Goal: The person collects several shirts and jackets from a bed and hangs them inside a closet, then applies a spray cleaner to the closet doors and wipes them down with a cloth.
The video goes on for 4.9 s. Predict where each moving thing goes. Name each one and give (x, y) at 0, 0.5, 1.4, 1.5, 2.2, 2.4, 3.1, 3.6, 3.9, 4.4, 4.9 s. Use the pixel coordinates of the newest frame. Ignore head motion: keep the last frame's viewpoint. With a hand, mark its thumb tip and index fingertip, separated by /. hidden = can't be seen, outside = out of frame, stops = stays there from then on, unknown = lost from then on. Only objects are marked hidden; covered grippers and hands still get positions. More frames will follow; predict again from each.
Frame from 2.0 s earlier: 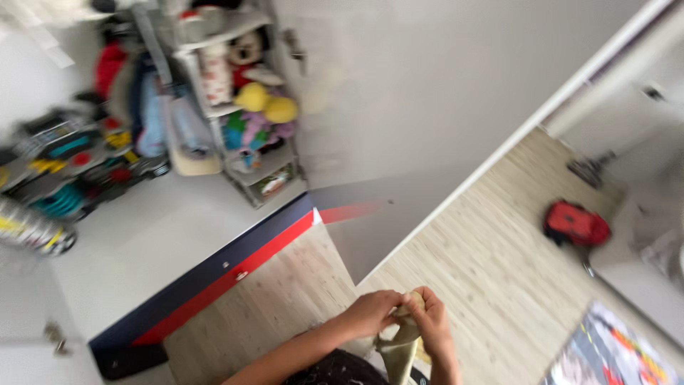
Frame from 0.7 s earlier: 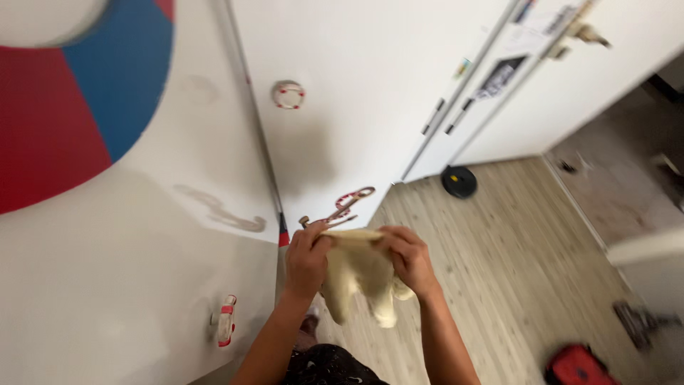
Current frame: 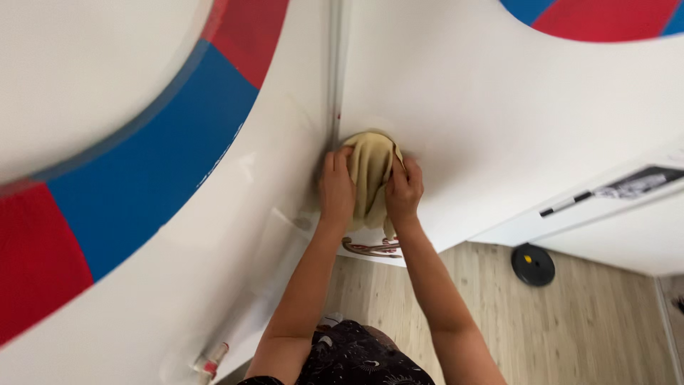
pale yellow cleaning cloth: (371, 174) (362, 191) hidden hidden hidden hidden hidden hidden hidden hidden hidden
left hand: (345, 168)/(348, 149) (325, 345)/(324, 329) outside outside unknown
right hand: (398, 167)/(394, 154) (328, 327)/(327, 327) outside outside unknown

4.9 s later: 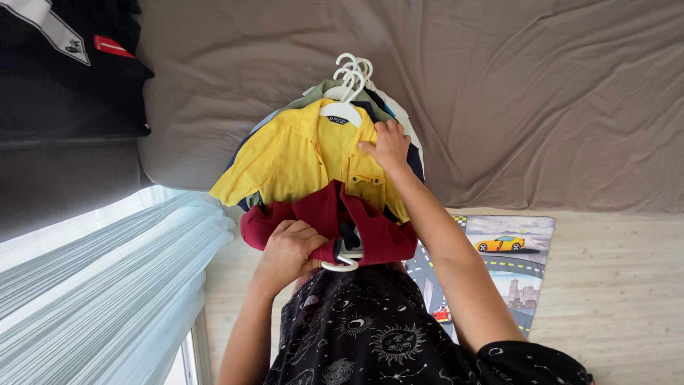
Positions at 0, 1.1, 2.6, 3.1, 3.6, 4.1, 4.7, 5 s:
maroon zip-neck sweatshirt on a hanger: (331, 222) (394, 253) (348, 226) (353, 255) (371, 286) (364, 272) (362, 270) (413, 286)
yellow shirt on a hanger: (321, 160) (460, 232) (548, 160) stops
navy jacket with lime stripe on a hanger: (413, 160) (413, 160) (333, 174) (324, 216) (307, 252) (290, 268) (344, 283) outside
olive green shirt on a hanger: (315, 94) (315, 94) (315, 94) (315, 94) (326, 161) (321, 232) (373, 249) (494, 303)
left hand: (323, 265)/(324, 242) (491, 343)/(477, 311) (345, 268)/(334, 241) (319, 254)/(316, 235) (316, 308)/(315, 291) (309, 295)/(315, 276) (380, 304)/(386, 285) (493, 368)/(511, 356)
right hand: (361, 146)/(377, 128) (665, 359)/outside (368, 138)/(380, 123) (372, 243)/(378, 229) (364, 118)/(378, 101) (388, 257)/(386, 237) (435, 317)/(451, 274) outside/(592, 377)

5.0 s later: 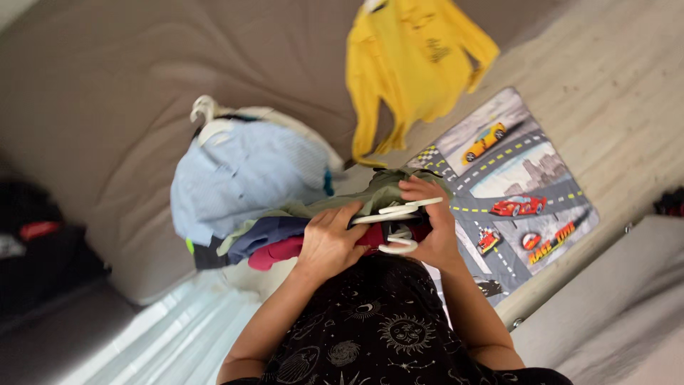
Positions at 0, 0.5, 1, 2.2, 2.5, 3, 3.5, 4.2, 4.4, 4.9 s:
maroon zip-neck sweatshirt on a hanger: (358, 240) outside outside outside outside outside outside outside outside outside
navy jacket with lime stripe on a hanger: (273, 233) outside outside outside outside outside outside outside outside outside
olive green shirt on a hanger: (347, 201) (595, 154) outside outside outside outside outside outside outside outside
left hand: (364, 251)/(364, 230) (631, 201)/(637, 181) outside outside outside outside outside outside outside outside
right hand: (384, 241)/(405, 195) outside outside outside outside outside outside outside outside outside

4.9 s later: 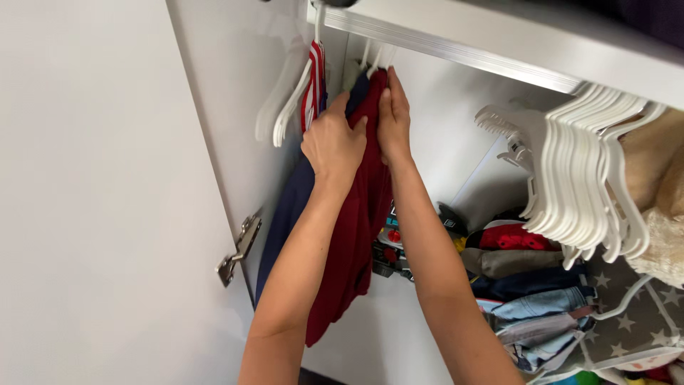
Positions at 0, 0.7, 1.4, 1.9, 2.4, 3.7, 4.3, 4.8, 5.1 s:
maroon zip-neck sweatshirt on a hanger: (358, 219) (342, 207) (339, 177) (336, 202) (340, 199) (347, 191) hidden hidden hidden
navy jacket with lime stripe on a hanger: (291, 209) (275, 196) (287, 180) (281, 211) (281, 211) (281, 211) hidden hidden hidden
olive green shirt on a hanger: (351, 77) (326, 73) (289, 118) hidden hidden hidden hidden hidden hidden
left hand: (363, 119)/(343, 94) (341, 130)/(315, 107) (325, 242)/(296, 210) (321, 289)/(289, 279) (327, 305)/(321, 301) outside outside unknown
right hand: (384, 90)/(390, 70) (362, 114)/(382, 92) (329, 208)/(340, 190) (366, 218)/(382, 206) (355, 233)/(356, 221) outside outside outside outside

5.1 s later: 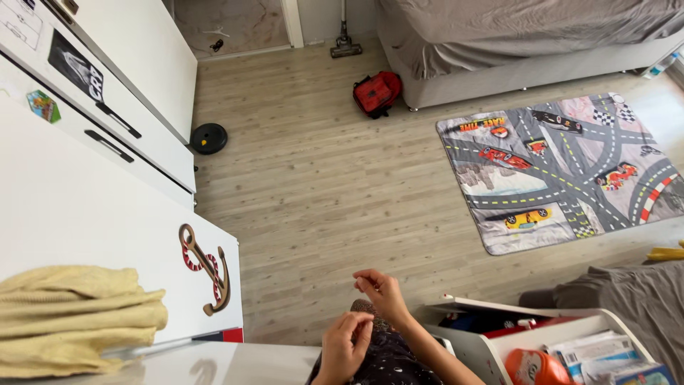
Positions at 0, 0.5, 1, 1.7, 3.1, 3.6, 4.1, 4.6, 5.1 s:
left hand: (369, 322)/(369, 315) (383, 216)/(381, 214) (521, 130)/(516, 133) outside outside outside outside outside outside
right hand: (360, 279)/(355, 275) (400, 207)/(396, 204) (545, 143)/(542, 142) outside outside outside outside outside outside

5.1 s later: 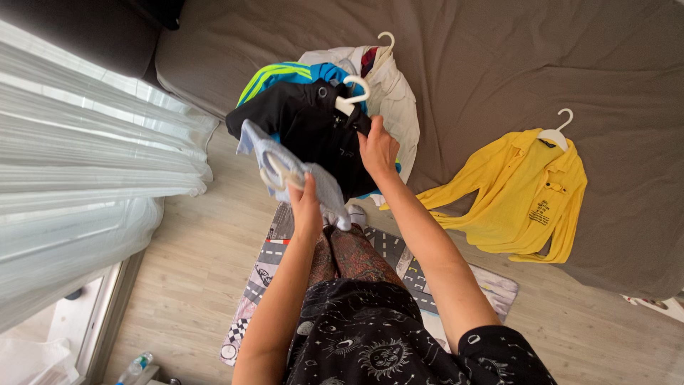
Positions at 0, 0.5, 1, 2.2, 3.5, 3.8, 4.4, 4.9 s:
light blue shirt on a hanger: (294, 176) (278, 101) (246, 193) (638, 224) (633, 327) (600, 293) (468, 292) (285, 192)
black zip top on a hanger: (315, 128) (312, 129) (293, 212) (432, 223) (566, 308) (595, 273) (544, 212) (544, 212)
turquoise hoodie with neon stripes on a hanger: (305, 77) (334, 108) (394, 148) (530, 207) (525, 151) stops
left hand: (308, 175)/(307, 169) (321, 144)/(314, 135) (287, 233)/(280, 227) (512, 254)/(502, 247) (481, 300)/(470, 284) (476, 294)/(462, 282) (392, 299)/(382, 296) (336, 183)/(320, 182)
right hand: (359, 131)/(373, 120) (338, 147)/(348, 132) (486, 168)/(492, 155) outside outside outside (447, 311)/(418, 277) (376, 217)/(373, 202)

